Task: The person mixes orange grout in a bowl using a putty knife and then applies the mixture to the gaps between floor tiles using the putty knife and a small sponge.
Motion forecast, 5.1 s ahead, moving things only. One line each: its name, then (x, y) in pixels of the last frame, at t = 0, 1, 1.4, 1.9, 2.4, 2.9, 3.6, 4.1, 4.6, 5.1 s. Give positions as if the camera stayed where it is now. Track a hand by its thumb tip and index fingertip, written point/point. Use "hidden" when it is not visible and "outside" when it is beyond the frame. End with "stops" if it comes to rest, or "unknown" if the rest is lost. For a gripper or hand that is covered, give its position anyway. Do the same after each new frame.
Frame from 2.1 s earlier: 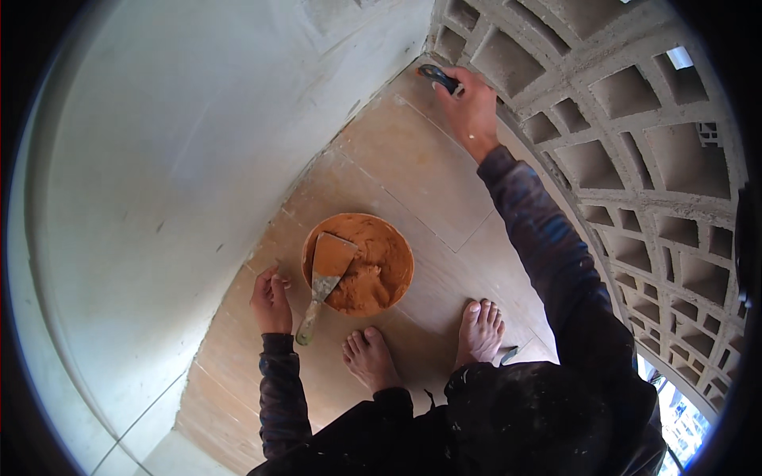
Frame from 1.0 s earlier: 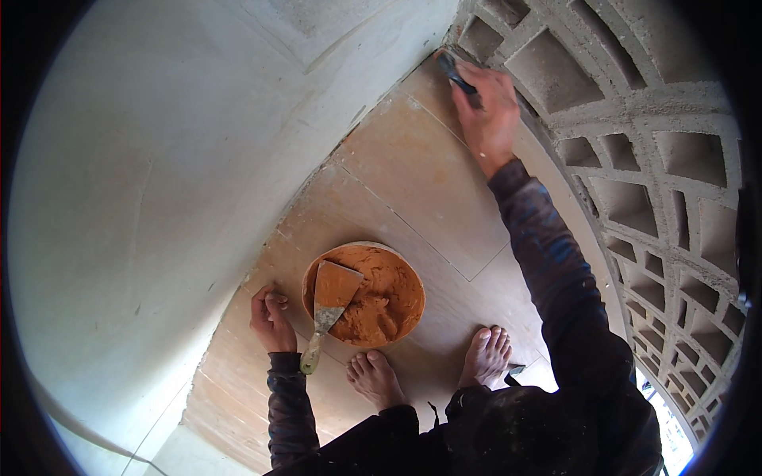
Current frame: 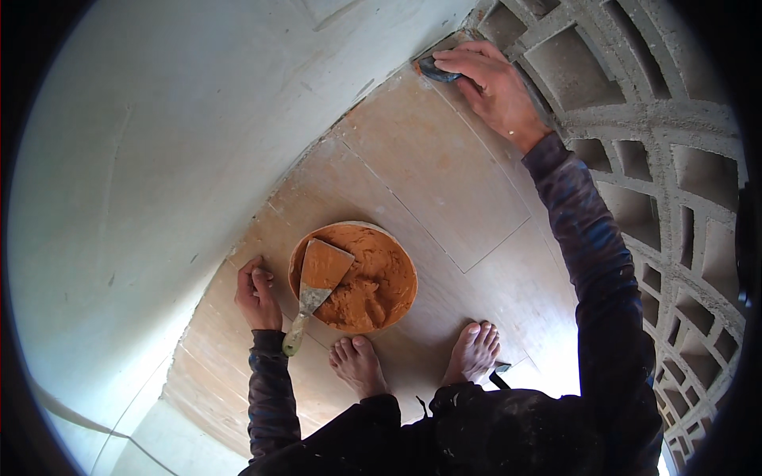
small dark grout sponge: (437, 70) (587, 228) (595, 241) (600, 262) (592, 260) (604, 257) (625, 277) (477, 98) (437, 81) (433, 72)
putty knife with green handle: (313, 295) (313, 295) (313, 295) (305, 291) (437, 128) (457, 119) (540, 257) (345, 312) (329, 307) (327, 303)
left hand: (256, 269)/(261, 259) (490, 275)/(513, 252) (304, 321)/(274, 287) (298, 321)/(316, 332) (461, 144)/(462, 150) (482, 129)/(485, 142) (558, 287)/(557, 288) (335, 337)/(329, 308) (319, 330)/(310, 314) (316, 329)/(310, 313)
right hand: (459, 82)/(440, 61) (581, 246)/(592, 224) (590, 258)/(602, 237) (599, 279)/(608, 264) (589, 277)/(598, 258) (603, 273)/(610, 257) (620, 294)/(633, 277) (497, 108)/(481, 84) (461, 80)/(438, 65) (448, 77)/(431, 59)

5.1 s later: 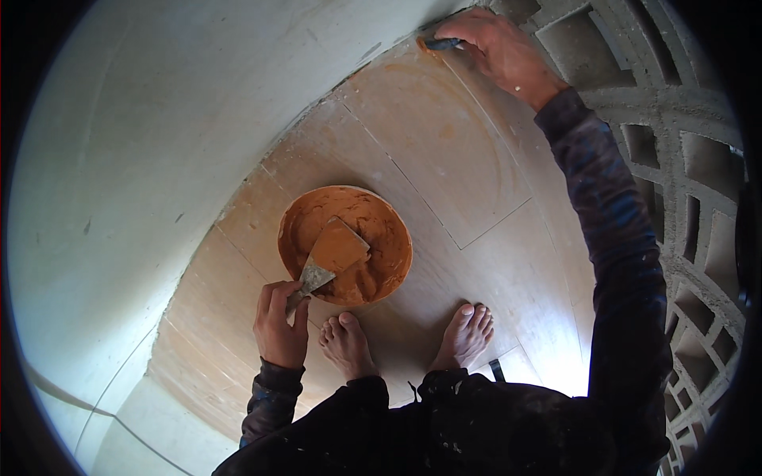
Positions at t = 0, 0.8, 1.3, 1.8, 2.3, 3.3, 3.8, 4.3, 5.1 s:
small dark grout sponge: (442, 44) (432, 39) (461, 59) (452, 58) (477, 106) (503, 128) (490, 128) (514, 153) (520, 155)
left hand: (303, 303)/(297, 286) (302, 304)/(297, 285) (304, 303)/(297, 284) (299, 302)/(293, 282) (296, 302)/(289, 284) (296, 302)/(289, 283) (297, 300)/(288, 281) (291, 298)/(284, 281) (281, 299)/(275, 281)
right hand: (457, 50)/(441, 32) (464, 41)/(438, 22) (491, 71)/(468, 53) (479, 62)/(449, 43) (499, 123)/(479, 105) (523, 148)/(503, 130) (513, 133)/(489, 115) (522, 173)/(512, 156) (536, 177)/(521, 155)

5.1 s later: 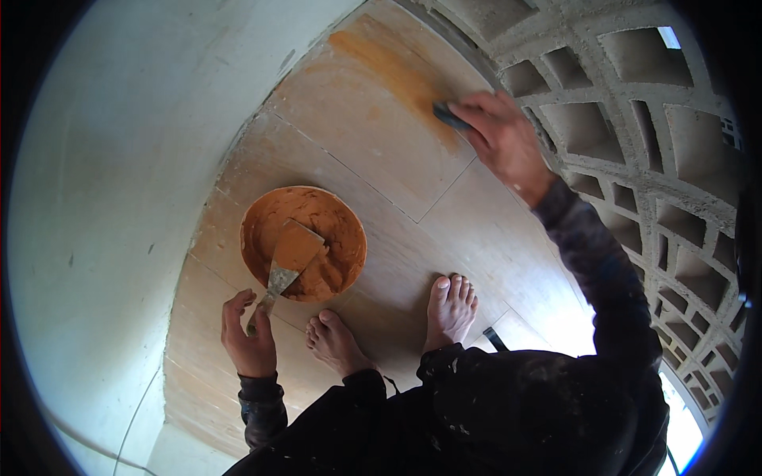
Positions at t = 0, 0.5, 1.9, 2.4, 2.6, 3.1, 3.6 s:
small dark grout sponge: (451, 117) (408, 59) (465, 108) (485, 146) (463, 139) (447, 123) (485, 158)
left hand: (258, 310)/(248, 293) (255, 316)/(247, 298) (246, 308)/(240, 292) (238, 307)/(233, 291) (228, 313)/(222, 294) (232, 304)/(226, 289) (214, 309)/(208, 294)
right hand: (473, 133)/(452, 116) (433, 69)/(408, 48) (493, 119)/(472, 98) (503, 159)/(486, 141) (480, 159)/(464, 143) (468, 125)/(445, 113) (493, 172)/(484, 152)

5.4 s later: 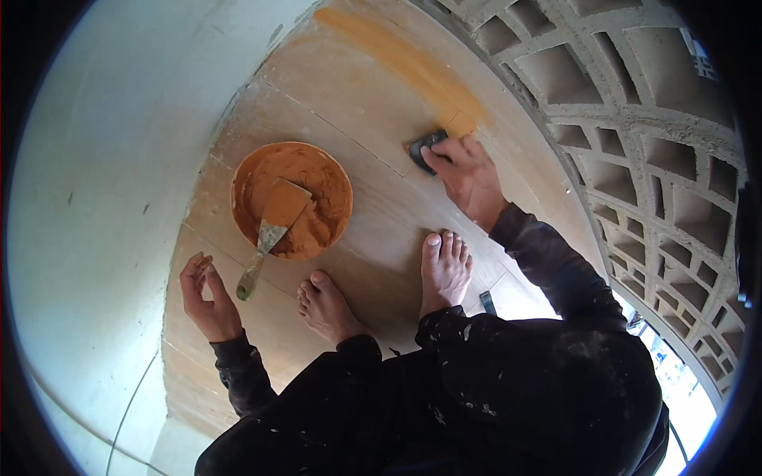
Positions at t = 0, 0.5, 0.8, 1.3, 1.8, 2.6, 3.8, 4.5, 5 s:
small dark grout sponge: (426, 151) (426, 151) (420, 164) (461, 115) (407, 173) (420, 150) (454, 182) (443, 173) (315, 230)
left hand: (206, 270)/(200, 254) (213, 269)/(207, 255) (229, 261)/(223, 246) (217, 262)/(211, 247) (227, 255)/(219, 239) (237, 230)/(237, 216) (388, 98)/(367, 51) (299, 157)/(299, 133) (275, 267)/(258, 245)
right hand: (444, 174)/(426, 155) (439, 172)/(429, 156) (438, 188)/(423, 165) (471, 134)/(461, 117) (421, 195)/(409, 176) (436, 173)/(422, 151) (462, 195)/(456, 177) (449, 187)/(445, 171) (329, 231)/(328, 223)

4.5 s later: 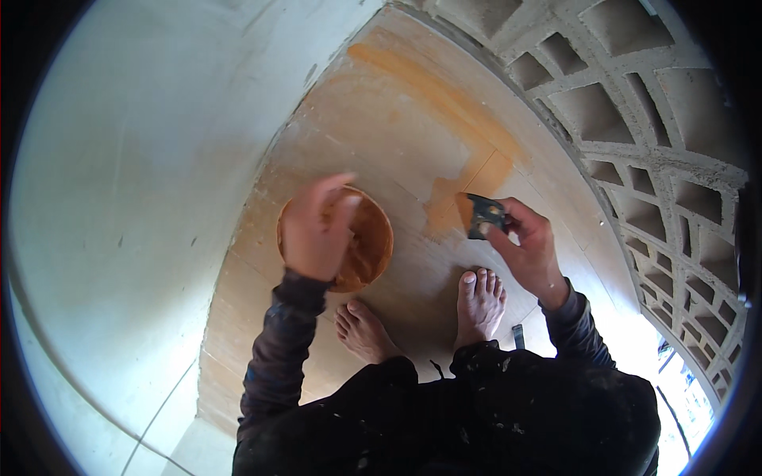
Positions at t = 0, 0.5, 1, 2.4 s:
small dark grout sponge: (481, 215) (360, 265) (370, 278) (437, 200)
left hand: (345, 199)/(344, 176) (319, 294)/(304, 272) (314, 294)/(303, 277) (290, 253)/(291, 239)
right hand: (486, 229)/(484, 213) (373, 267)/(371, 259) (385, 277)/(376, 273) (464, 222)/(441, 210)

